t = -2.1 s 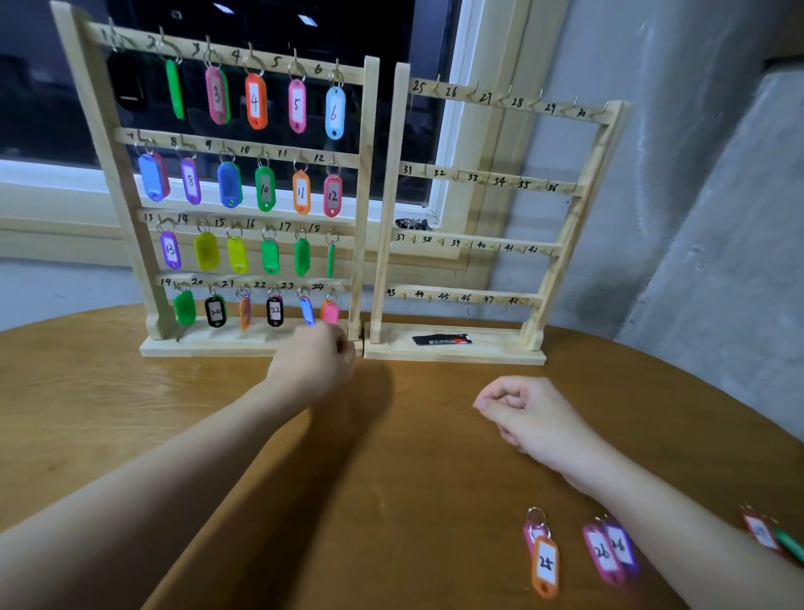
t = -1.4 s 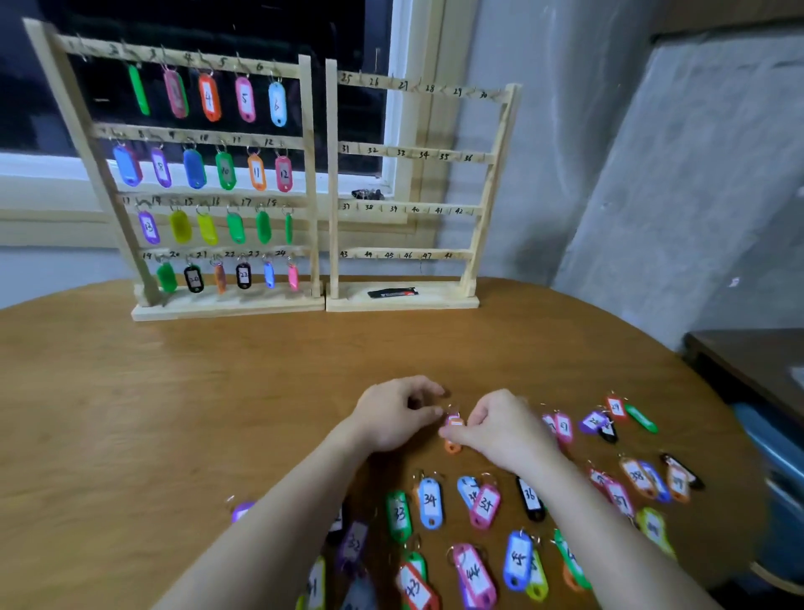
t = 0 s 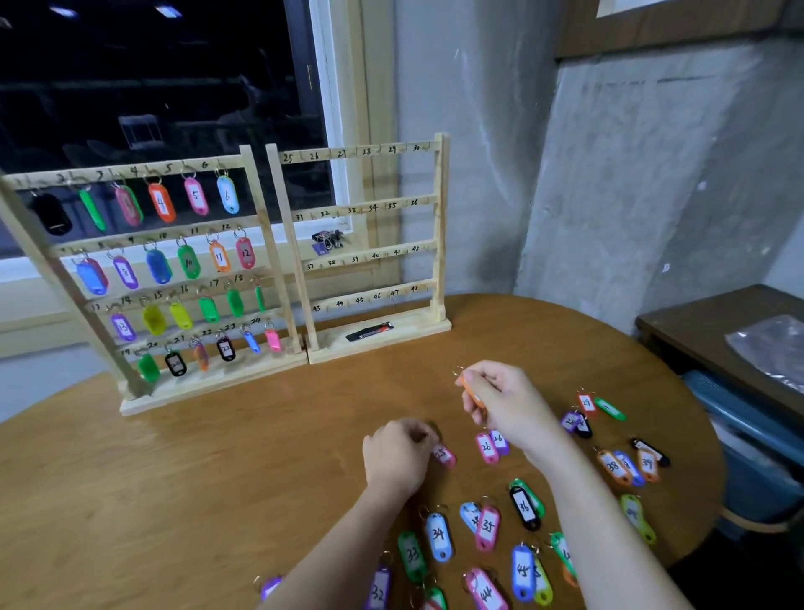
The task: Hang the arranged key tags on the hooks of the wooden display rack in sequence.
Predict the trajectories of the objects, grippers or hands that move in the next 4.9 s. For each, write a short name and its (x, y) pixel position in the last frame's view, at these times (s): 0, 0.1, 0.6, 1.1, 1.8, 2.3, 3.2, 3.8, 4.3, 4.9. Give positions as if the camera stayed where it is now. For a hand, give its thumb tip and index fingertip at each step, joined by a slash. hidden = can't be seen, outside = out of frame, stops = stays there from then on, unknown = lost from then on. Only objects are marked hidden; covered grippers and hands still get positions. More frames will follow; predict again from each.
orange key tag 25: (471, 392) (471, 392) (415, 286) (341, 188) (325, 163) (324, 166) (313, 175) (306, 184) stops
pink key tag 25: (442, 454) (435, 451) (345, 314) (303, 181) (302, 186) (303, 176) (304, 182) hidden hidden hidden
purple key tag 26: (500, 440) (500, 440) (500, 440) (500, 440) (500, 440) (500, 440) (500, 440) (500, 440) (500, 440) (489, 423)
left hand: (432, 430)/(435, 439) (429, 427)/(433, 436) (339, 289)/(349, 313) (284, 150)/(297, 170) (281, 161)/(285, 186) (286, 147)/(295, 174) (301, 231)/(317, 241) (445, 409)/(445, 416) (491, 430)/(481, 425) (467, 430)/(465, 420)
right hand: (469, 374)/(456, 390) (468, 373)/(457, 389) (417, 268)/(408, 286) (351, 178)/(337, 188) (332, 145)/(321, 161) (333, 152)/(322, 168) (333, 189)/(328, 211) (508, 398)/(510, 416) (482, 435)/(504, 443) (480, 425)/(500, 427)

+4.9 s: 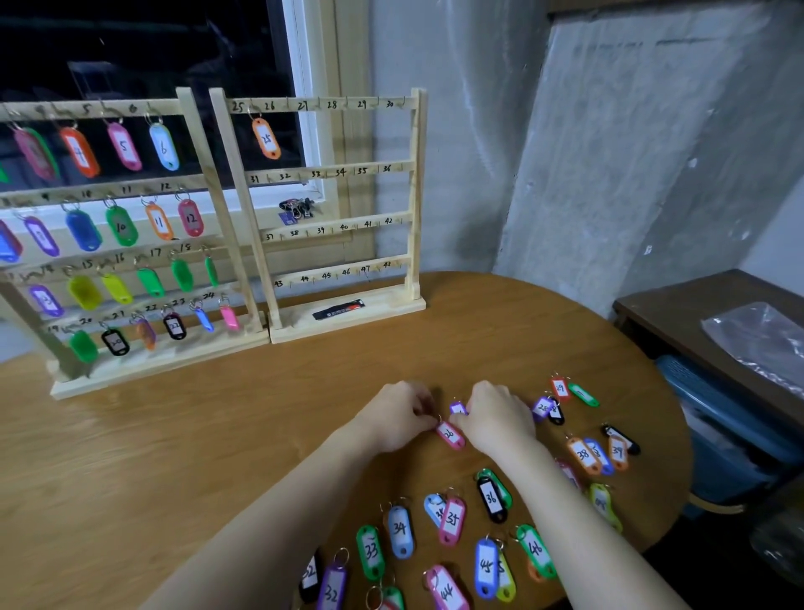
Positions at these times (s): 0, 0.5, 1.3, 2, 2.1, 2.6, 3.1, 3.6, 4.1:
pink key tag 26: (450, 434) (434, 421) (345, 294) (269, 133) (260, 136) (283, 126) (280, 134) (289, 137) (289, 137)
purple key tag 26: (459, 409) (466, 390) (395, 281) (320, 99) (309, 95) (304, 124) (296, 124) hidden hidden
left hand: (436, 416)/(434, 406) (420, 402)/(422, 412) (333, 261)/(333, 280) (250, 95)/(255, 118) (248, 103)/(253, 125) (261, 87)/(269, 114) (267, 88)/(279, 112) (259, 133)/(273, 143) (426, 329)/(420, 340)
right hand: (450, 411)/(470, 413) (464, 390)/(462, 395) (390, 272)/(387, 286) (312, 97)/(302, 109) (304, 94)/(294, 107) (299, 122)/(292, 141) (299, 125)/(289, 148) (331, 180)/(321, 200) (504, 313)/(508, 340)

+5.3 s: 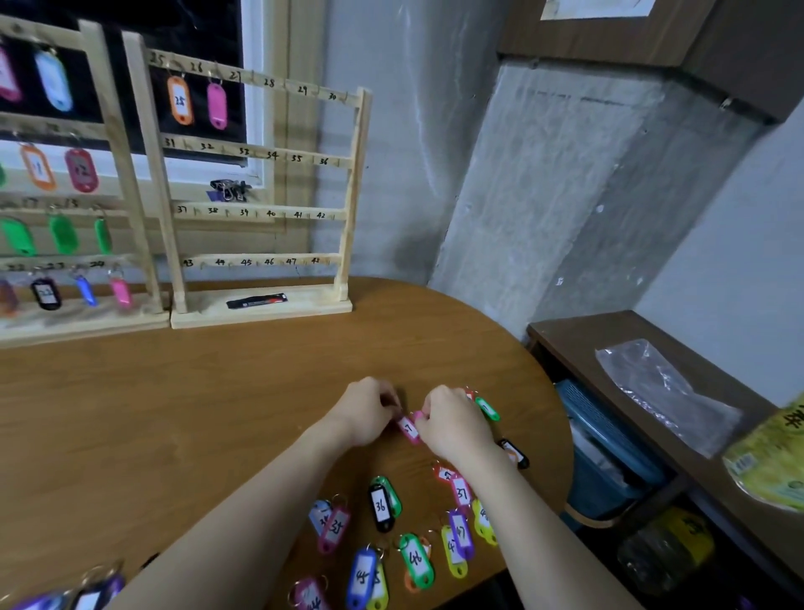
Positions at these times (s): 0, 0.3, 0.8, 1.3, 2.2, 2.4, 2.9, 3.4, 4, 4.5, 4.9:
dusky pink key tag 27: (408, 429) (383, 411) (288, 286) (228, 95) (230, 80) (231, 78) hidden hidden hidden hidden hidden
bright pink key tag 27: (420, 418) (413, 392) (370, 301) (318, 134) (265, 104) (260, 103) (252, 112) stops
purple key tag 28: (445, 414) (445, 414) (445, 414) (445, 414) (445, 414) (445, 414) (445, 414) (445, 414) (445, 414) (448, 417) (426, 422)
black key tag 28: (457, 417) (457, 417) (457, 417) (457, 417) (457, 417) (457, 417) (457, 417) (457, 417) (457, 417) (447, 419) (440, 421)
left hand: (394, 406)/(402, 411) (378, 389)/(385, 402) (291, 261)/(297, 273) (233, 84)/(243, 104) (240, 55)/(236, 75) (234, 58)/(235, 76) (223, 48)/(233, 65) (307, 254)/(306, 270) (427, 410)/(425, 411) (449, 407)/(453, 406) (415, 396)/(421, 405)
right hand: (421, 412)/(431, 425) (413, 387)/(409, 396) (346, 294)/(356, 306) (293, 121)/(298, 146) (262, 80)/(251, 94) (261, 89)/(248, 100) (291, 165)/(278, 174) (409, 299)/(404, 305) (483, 410)/(477, 419) (449, 408)/(464, 410) (443, 409)/(447, 405)

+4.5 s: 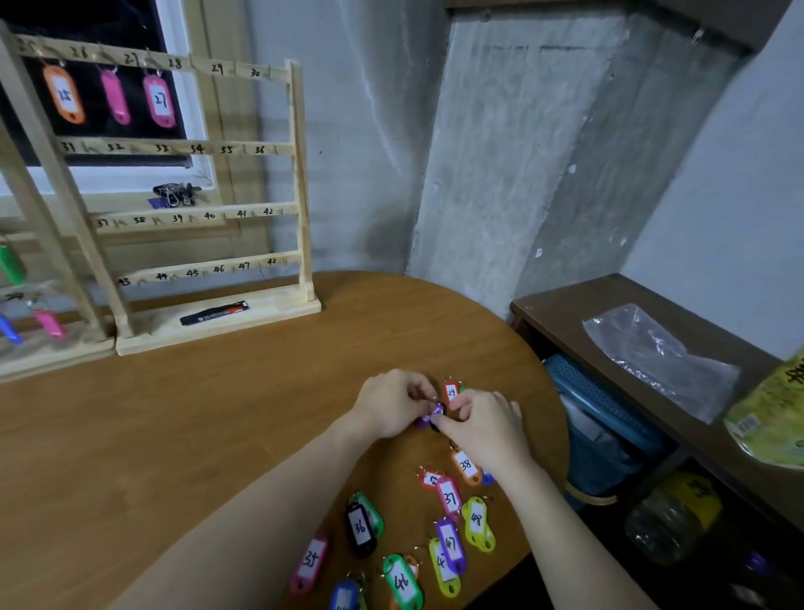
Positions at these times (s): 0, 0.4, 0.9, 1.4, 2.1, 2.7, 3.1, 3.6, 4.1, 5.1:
purple key tag 28: (431, 415) (407, 424) (405, 428) (338, 419) (216, 388) (165, 320) hidden hidden hidden hidden
black key tag 28: (432, 417) (424, 419) (411, 419) (387, 421) (298, 372) (263, 308) (243, 164) (212, 82) (208, 104) (204, 75)
left hand: (431, 404)/(436, 401) (393, 397)/(399, 406) (406, 434)/(396, 421) (338, 418)/(347, 418) (216, 384)/(223, 390) (175, 291)/(175, 316) (139, 107)/(141, 144) (127, 30)/(139, 63) (165, 50)/(170, 77) (169, 61)/(169, 89)
right hand: (431, 405)/(448, 404) (426, 406)/(430, 401) (409, 425)/(413, 411) (390, 427)/(390, 416) (305, 384)/(300, 384) (243, 307)/(238, 302) (227, 141)/(219, 151) (203, 65)/(189, 64) (209, 91)/(190, 92) (207, 58)/(189, 65)

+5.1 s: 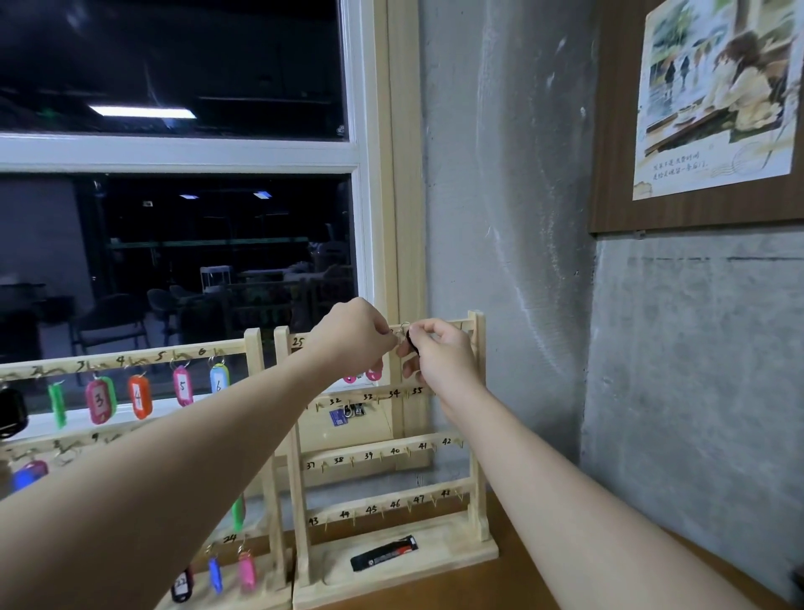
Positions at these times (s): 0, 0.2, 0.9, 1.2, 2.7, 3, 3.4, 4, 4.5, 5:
black key tag 28: (412, 341) (410, 341) (412, 343) (412, 348) (402, 358) stops
red key tag 29: hidden hidden hidden hidden outside outside outside (501, 561) (428, 371) (435, 343)
green key tag 29: hidden hidden hidden hidden hidden outside outside (657, 561) (563, 435) (495, 344)
left hand: (388, 335)/(385, 357) (389, 339)/(386, 360) (391, 357)/(384, 388) (386, 361)/(385, 389) outside outside outside (506, 545)/(515, 554) (431, 344)/(436, 352) (423, 322)/(429, 335)
right hand: (416, 329)/(403, 337) (417, 331)/(404, 341) (415, 334)/(403, 343) (416, 337)/(405, 355) outside outside outside (633, 560)/(630, 580) (488, 347)/(478, 364) (473, 337)/(467, 353)

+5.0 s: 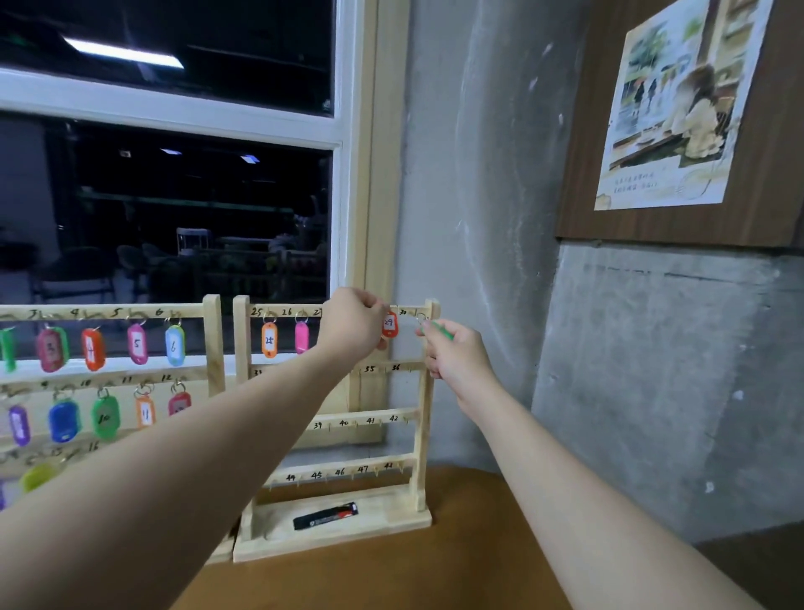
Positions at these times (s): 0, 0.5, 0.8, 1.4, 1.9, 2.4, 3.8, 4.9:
green key tag 29: (442, 331) (431, 327) (414, 316) (382, 340) (382, 340) (382, 340) (382, 340) hidden
left hand: (379, 304)/(384, 316) (374, 311)/(380, 326) (379, 323)/(380, 327) (362, 364)/(367, 360) (421, 601)/(425, 602) outside outside outside
right hand: (425, 323)/(416, 336) (413, 317)/(403, 328) (391, 306)/(383, 323) (410, 376)/(401, 396) outside outside outside outside

